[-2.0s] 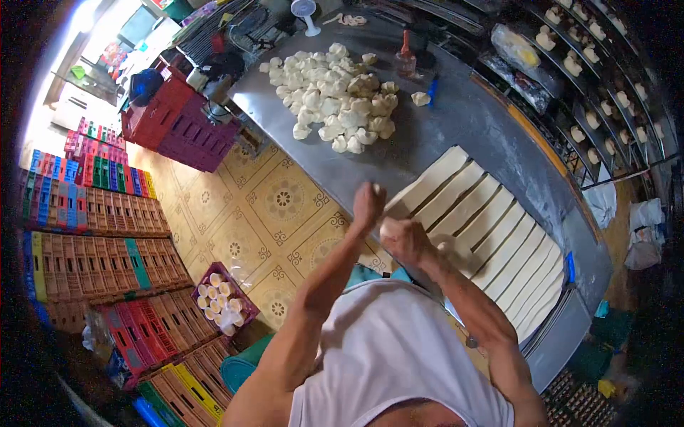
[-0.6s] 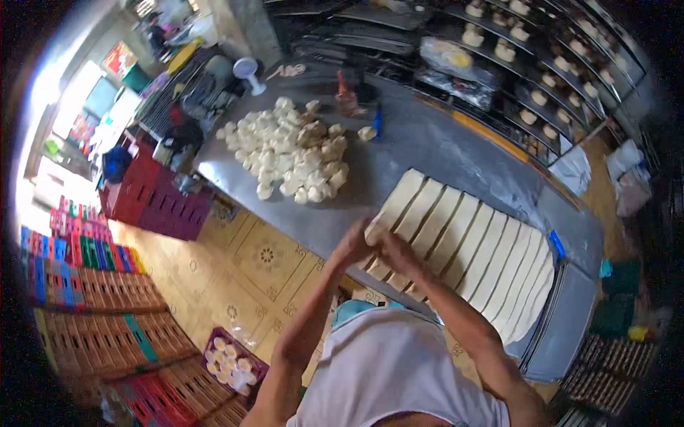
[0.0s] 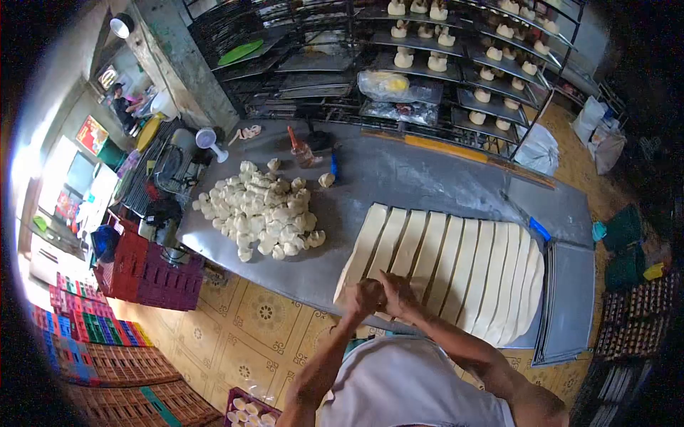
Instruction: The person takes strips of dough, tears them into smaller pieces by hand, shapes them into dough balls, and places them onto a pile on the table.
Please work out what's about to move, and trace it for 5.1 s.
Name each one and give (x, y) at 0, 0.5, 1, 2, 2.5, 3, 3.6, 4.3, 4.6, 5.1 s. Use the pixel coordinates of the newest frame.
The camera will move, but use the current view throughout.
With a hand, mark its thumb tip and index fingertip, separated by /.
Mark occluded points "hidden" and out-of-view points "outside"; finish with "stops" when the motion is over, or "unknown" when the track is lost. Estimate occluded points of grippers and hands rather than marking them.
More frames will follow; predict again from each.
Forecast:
long white dough strip: (381, 302) (351, 317) (373, 303) (363, 296) (360, 301) (365, 296) (355, 312) (366, 307) (337, 330) hidden
left hand: (379, 289)/(378, 286) (355, 266)/(341, 257) (369, 289)/(361, 279) (350, 271)/(348, 279) (360, 300)/(358, 282) (360, 278)/(355, 280) (365, 311)/(362, 291) (356, 287)/(354, 294) (330, 254)/(316, 247) (362, 287)/(362, 279)
right hand: (376, 294)/(378, 278) (350, 316)/(347, 302) (368, 303)/(369, 281) (358, 301)/(363, 294) (357, 304)/(350, 285) (363, 297)/(368, 293) (353, 314)/(344, 291) (362, 310)/(366, 302) (337, 337)/(335, 327) (388, 283)/(388, 271)

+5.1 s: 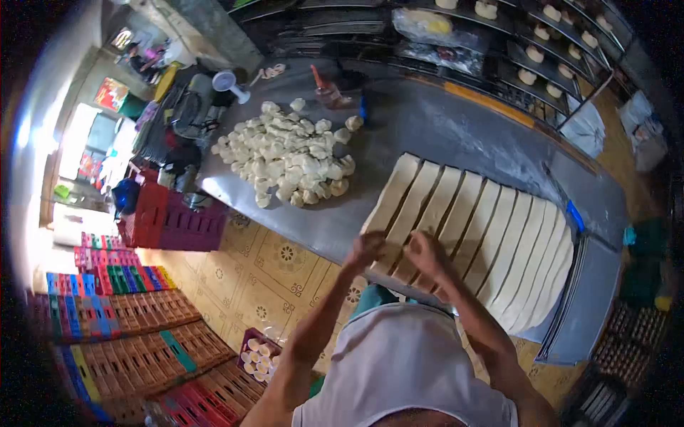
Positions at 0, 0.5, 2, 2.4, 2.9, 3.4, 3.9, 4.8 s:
long white dough strip: (390, 197) (388, 212) (458, 250) (454, 255) (455, 260) (454, 251) (455, 263) (413, 232)
left hand: (382, 245)/(384, 236) (412, 163)/(409, 157) (384, 255)/(376, 255) (364, 214)/(349, 200) (398, 266)/(397, 254) (397, 247)/(392, 248) (401, 254)/(400, 236) (386, 224)/(361, 191)
right hand: (410, 248)/(412, 234) (406, 273)/(411, 267) (381, 272)/(384, 258) (373, 271)/(375, 264) (408, 264)/(406, 250) (397, 262)/(403, 255) (391, 265)/(390, 247) (396, 250)/(402, 233)

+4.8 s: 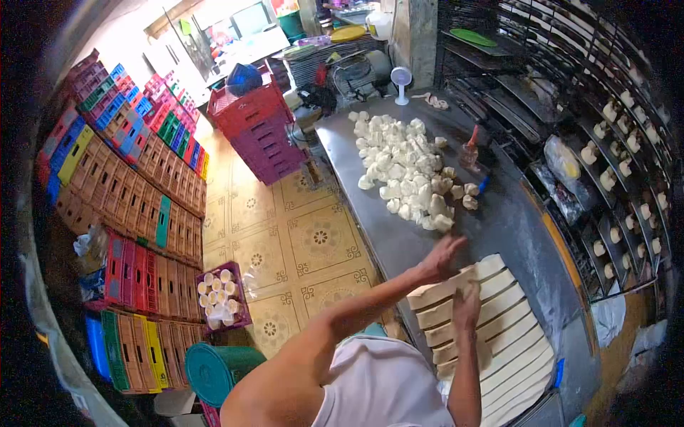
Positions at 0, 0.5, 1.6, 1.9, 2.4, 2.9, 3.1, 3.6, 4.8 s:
long white dough strip: (468, 290) (469, 338) (453, 328) (457, 315) (445, 322) (452, 318) (455, 313) (445, 316) (441, 314)
left hand: (458, 271)/(463, 236) (457, 309)/(451, 309) (451, 315)/(446, 313) (458, 294)/(452, 292) (443, 305)/(448, 297) (445, 302)/(438, 297) (456, 290)/(449, 291) (446, 301)/(450, 293) (454, 301)/(451, 293)
right hand: (452, 293)/(463, 285) (443, 309)/(450, 305) (448, 316)/(448, 311) (443, 315)/(450, 312) (440, 319)/(453, 305) (443, 310)/(448, 306) (440, 312)/(448, 309) (435, 312)/(447, 295) (430, 312)/(443, 293)

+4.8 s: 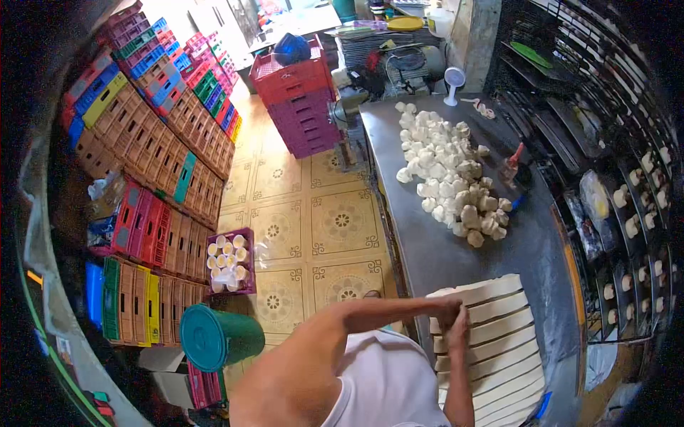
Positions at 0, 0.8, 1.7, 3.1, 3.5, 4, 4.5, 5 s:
long white dough strip: (478, 291) (478, 291) (478, 291) (426, 275) (464, 311) (464, 311) (464, 311) (470, 314)
left hand: (467, 312)/(465, 304) (464, 310)/(458, 306) (464, 310)/(463, 311) (413, 228)/(413, 218) (420, 288)/(421, 283) (421, 267)/(414, 266) (424, 265)/(434, 238) (425, 284)/(425, 281)
right hand: (446, 319)/(462, 303) (451, 315)/(457, 313) (468, 334)/(482, 328) (439, 293)/(444, 286) (420, 305)/(439, 285) (408, 287)/(414, 288) (418, 268)/(424, 256) (424, 291)/(434, 280)

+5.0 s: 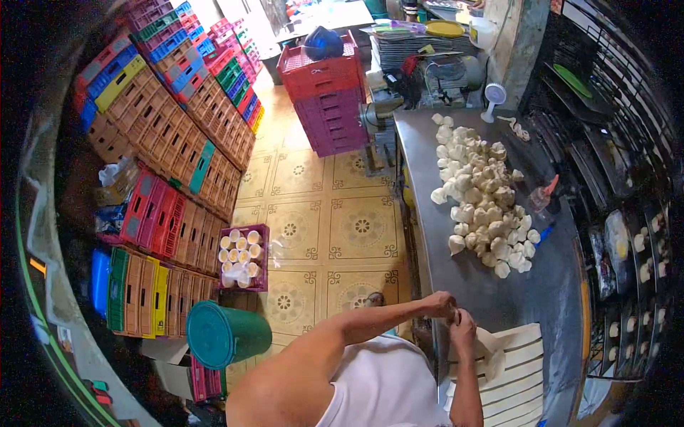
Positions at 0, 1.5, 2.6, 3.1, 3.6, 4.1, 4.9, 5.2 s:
long white dough strip: (486, 343) (491, 357) (491, 362) (487, 362) (482, 354) (480, 355) (472, 350) (474, 350)
left hand: (451, 314)/(451, 310) (463, 320)/(465, 309) (462, 329)/(463, 323) (480, 308)/(473, 303) (457, 325)/(465, 319) (476, 324)/(469, 321) (473, 334)/(475, 327) (487, 338)/(485, 331)
right hand: (449, 321)/(460, 310) (456, 324)/(466, 313) (461, 334)/(472, 321) (458, 332)/(461, 329) (461, 331)/(467, 319) (459, 329)/(466, 325) (472, 344)/(480, 333) (480, 336)/(491, 327)

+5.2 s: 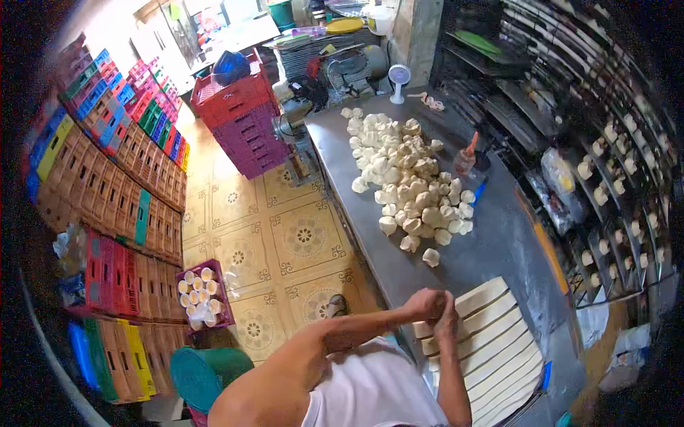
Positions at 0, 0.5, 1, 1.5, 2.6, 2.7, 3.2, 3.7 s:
long white dough strip: (438, 320) (433, 306) (425, 315) (422, 310) (410, 303) (403, 293) (380, 263) hidden
left hand: (445, 305)/(441, 300) (436, 264)/(433, 244) (421, 299)/(420, 296) (427, 290)/(422, 285) (416, 291)/(411, 291) (411, 283)/(407, 283) (413, 247)/(412, 237) (397, 304)/(401, 302)
right hand: (438, 306)/(445, 293) (424, 300)/(430, 296) (422, 306)/(423, 297) (415, 302)/(423, 295) (406, 299)/(423, 282) (395, 292)/(412, 279) (368, 263)/(375, 262) (410, 299)/(423, 294)

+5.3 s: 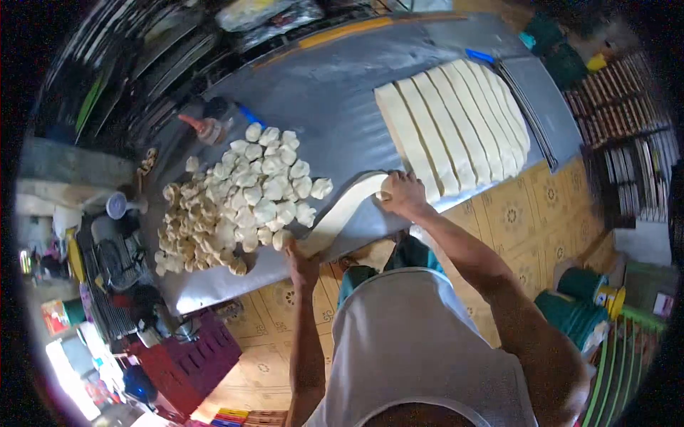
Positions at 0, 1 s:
left hand: (318, 252)/(297, 238) (294, 259)/(296, 266)
right hand: (384, 199)/(394, 175) (314, 269)/(307, 259)

